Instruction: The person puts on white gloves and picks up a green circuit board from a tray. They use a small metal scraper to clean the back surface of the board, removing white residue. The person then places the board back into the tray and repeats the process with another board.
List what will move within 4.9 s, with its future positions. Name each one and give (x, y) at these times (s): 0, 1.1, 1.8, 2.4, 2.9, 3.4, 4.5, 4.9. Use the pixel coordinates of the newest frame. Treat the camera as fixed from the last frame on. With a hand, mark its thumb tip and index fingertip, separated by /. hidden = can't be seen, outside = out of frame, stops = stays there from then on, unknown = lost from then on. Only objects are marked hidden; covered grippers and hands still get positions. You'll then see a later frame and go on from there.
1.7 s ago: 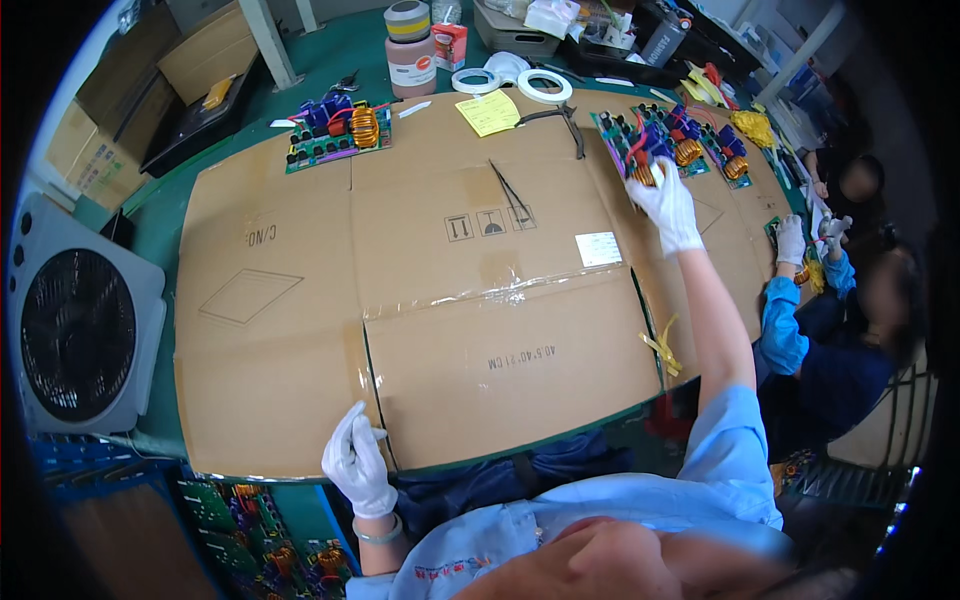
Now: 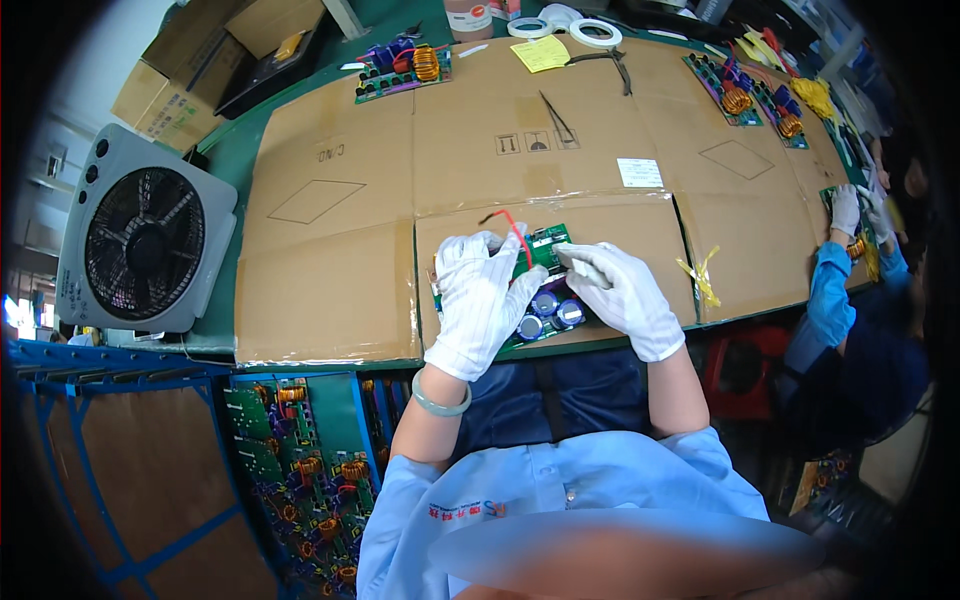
green circuit board with copper coil and blue capacitors: (525, 285) (510, 289) (508, 298) (515, 291) (511, 293) (511, 295) (513, 290) (511, 335)
small metal scraper blade: (586, 270) (638, 282) (652, 301) (648, 303) (650, 301) (676, 282) (636, 303) (633, 256)
left hand: (533, 276)/(521, 243) (479, 340)/(479, 322) (488, 355)/(488, 339) (496, 367)/(496, 355) (485, 387)/(492, 353) (466, 304)/(458, 244) (482, 296)/(456, 242) (482, 309)/(465, 261)
right hand: (572, 281)/(565, 253) (611, 300)/(600, 293) (627, 324)/(615, 322) (619, 324)/(608, 325) (618, 322)/(604, 310) (638, 287)/(631, 269) (615, 304)/(603, 285) (609, 261)/(602, 245)

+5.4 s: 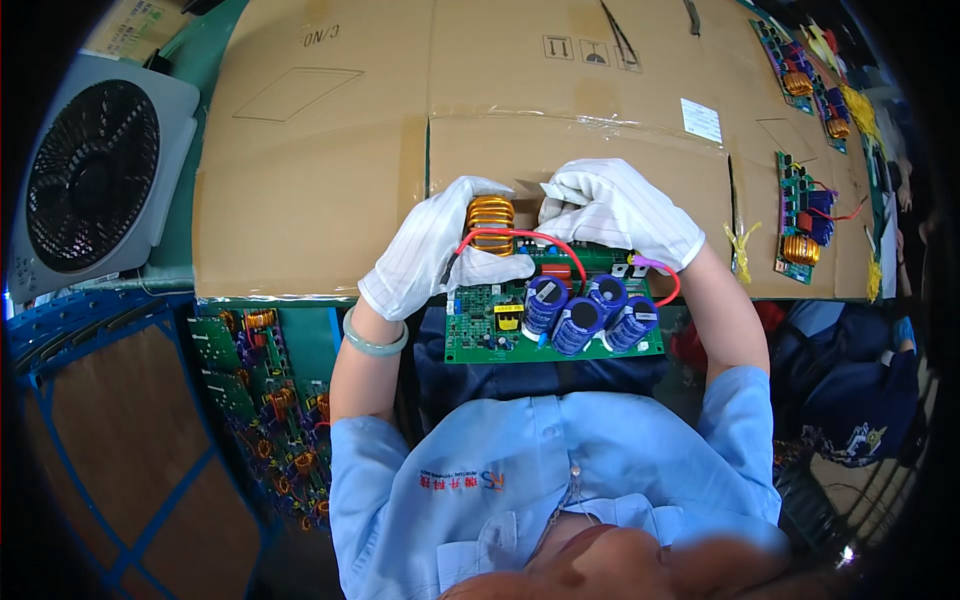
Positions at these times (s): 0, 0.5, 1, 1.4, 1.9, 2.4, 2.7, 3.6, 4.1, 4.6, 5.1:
green circuit board with copper coil and blue capacitors: (552, 292) (556, 300) (557, 301) (557, 303) (555, 302) (556, 300) (555, 302) (557, 312) (550, 284) (548, 283) (554, 289)
small metal scraper blade: (549, 190) (540, 178) (587, 208) (562, 197) (549, 196) (616, 208) (602, 195) (584, 240) (635, 190) (635, 200) (748, 241)
left hand: (529, 271)/(499, 196) (533, 269)/(501, 199) (532, 270)/(503, 200) (518, 273)/(500, 200) (519, 268)/(500, 198) (514, 266)/(498, 199) (509, 263)/(493, 197) (505, 273)/(480, 199) (491, 234)/(480, 188) (497, 234)/(487, 191) (515, 256)/(493, 194)
right hand: (549, 233)/(562, 214) (531, 222)/(557, 205) (574, 238)/(606, 220) (564, 217)/(598, 209) (557, 215)/(582, 209) (611, 244)/(626, 227) (599, 229)/(631, 214) (593, 283)/(606, 261) (632, 232)/(630, 224) (628, 242)/(634, 237) (682, 248)/(677, 224)

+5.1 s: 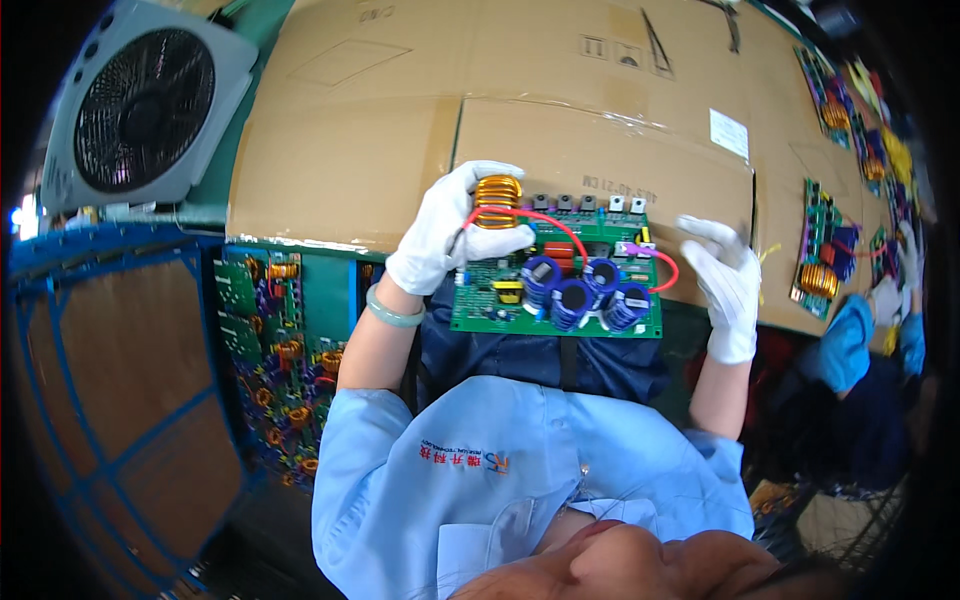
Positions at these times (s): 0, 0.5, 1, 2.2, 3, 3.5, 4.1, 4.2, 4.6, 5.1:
green circuit board with copper coil and blue capacitors: (557, 270) (569, 224) (567, 225) (565, 226) (579, 232) (581, 233) (570, 222) (569, 218) (577, 227) (493, 142)
small metal scraper blade: (754, 247) (733, 250) (736, 253) (733, 256) (733, 259) (735, 259) (724, 258) (741, 258) (756, 258) (751, 253)
left hand: (522, 233)/(509, 174) (505, 190)/(507, 158) (492, 193)/(494, 169) (475, 205)/(487, 185) (393, 182)/(412, 162) (325, 216)/(347, 163) (487, 225)/(506, 183) (493, 231)/(516, 187) (507, 236)/(528, 201) (450, 212)/(454, 181)
right hand: (688, 248)/(685, 225) (700, 232)/(686, 208) (701, 239)/(690, 216) (695, 243)/(687, 218) (696, 244)/(690, 219) (698, 245)/(693, 220) (687, 245)/(677, 220) (705, 246)/(688, 220) (740, 253)/(703, 224) (731, 245)/(700, 220)

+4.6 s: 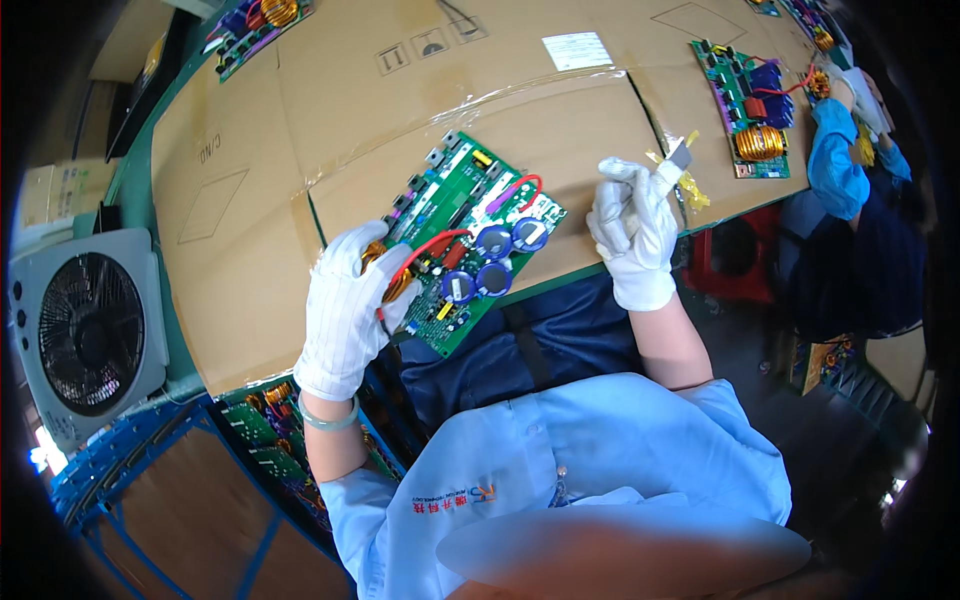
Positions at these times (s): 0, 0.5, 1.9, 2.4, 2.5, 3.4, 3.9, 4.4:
green circuit board with copper coil and blue capacitors: (466, 244) (354, 209) (358, 205) (355, 207) (355, 208) (364, 209) (373, 220) (372, 227)
small metal scraper blade: (670, 168) (663, 164) (672, 167) (671, 168) (672, 166) (673, 165) (540, 227) (507, 242)
left hand: (408, 291)/(403, 251) (352, 295)/(342, 263) (374, 273)/(361, 245) (382, 274)/(360, 247) (384, 286)/(357, 253) (385, 274)/(355, 241) (381, 300)/(357, 278) (370, 302)/(352, 289)
right hand: (649, 173)/(593, 165) (635, 169)/(589, 162) (645, 170)/(609, 159) (645, 170)/(608, 159) (647, 167)/(610, 157) (652, 166)/(609, 153) (530, 256)/(534, 179) (504, 271)/(507, 205)

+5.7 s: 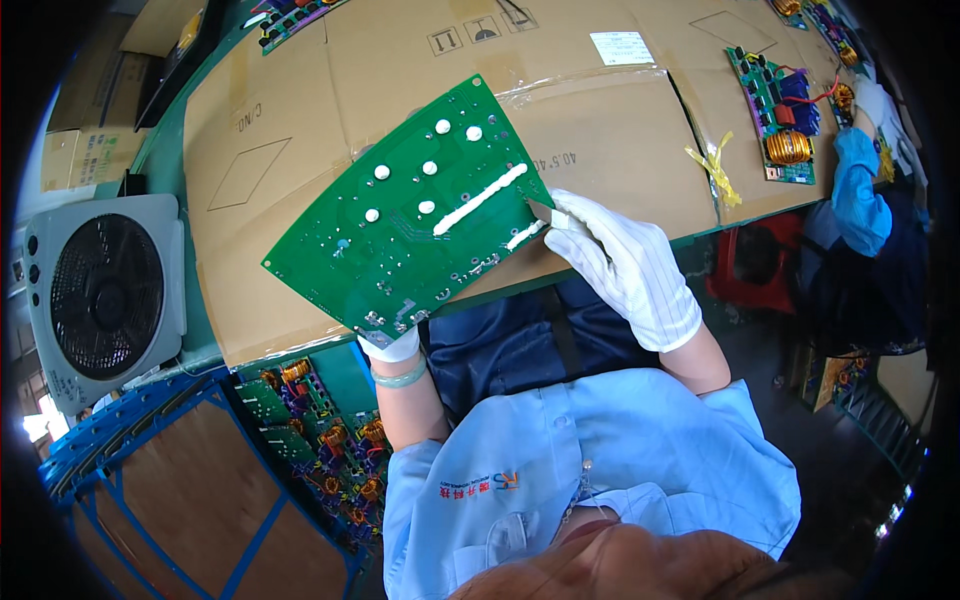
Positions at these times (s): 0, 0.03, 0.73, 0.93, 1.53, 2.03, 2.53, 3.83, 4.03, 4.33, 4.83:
small metal scraper blade: (554, 216) (555, 216) (550, 211) (548, 204) (561, 193) (548, 198) (549, 195) (550, 195) (550, 193) (549, 193) (548, 181)
right hand: (556, 243)/(562, 194) (556, 243)/(563, 195) (553, 234)/(559, 192) (552, 223)/(559, 180) (559, 214)/(570, 177) (551, 221)/(559, 186) (557, 217)/(566, 181) (553, 219)/(563, 193) (553, 217)/(567, 191) (565, 211)/(581, 189) (555, 206)/(564, 185)

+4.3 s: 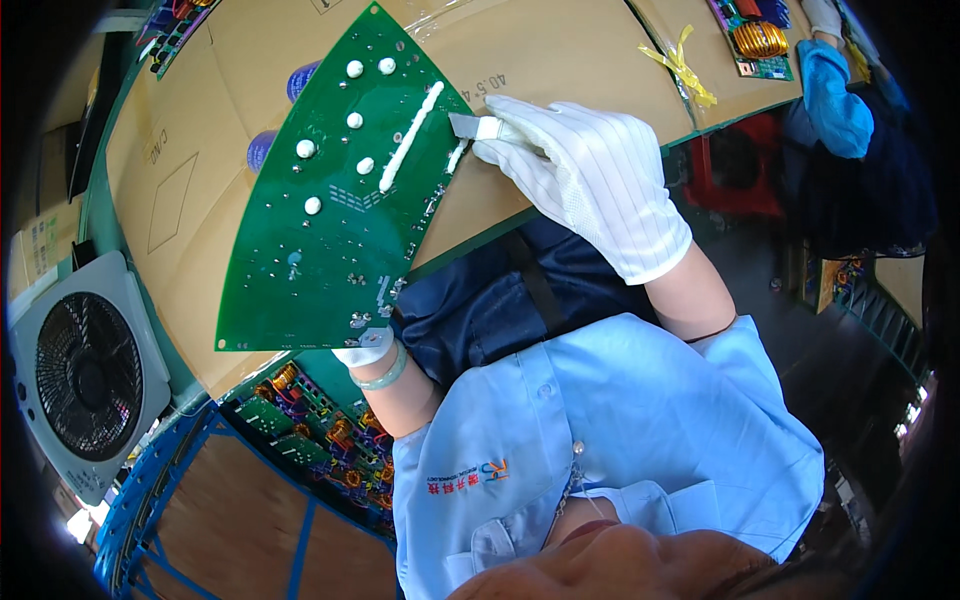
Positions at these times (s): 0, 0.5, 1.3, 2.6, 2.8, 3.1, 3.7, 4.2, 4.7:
green circuit board with copper coil and blue capacitors: hidden hidden (317, 183) (385, 155) (381, 155) (375, 155) (392, 117) (416, 145) (414, 144)
small metal scraper blade: (477, 127) (470, 114) (473, 99) (554, 97) (558, 89) (617, 94) (655, 155) (626, 177) (576, 225)
right hand: (501, 144)/(515, 114) (486, 141)/(493, 114) (494, 112)/(489, 98) (549, 96)/(542, 67) (549, 97)/(545, 59) (603, 106)/(589, 59) (631, 171)/(639, 104) (607, 194)/(614, 133) (575, 241)/(553, 208)

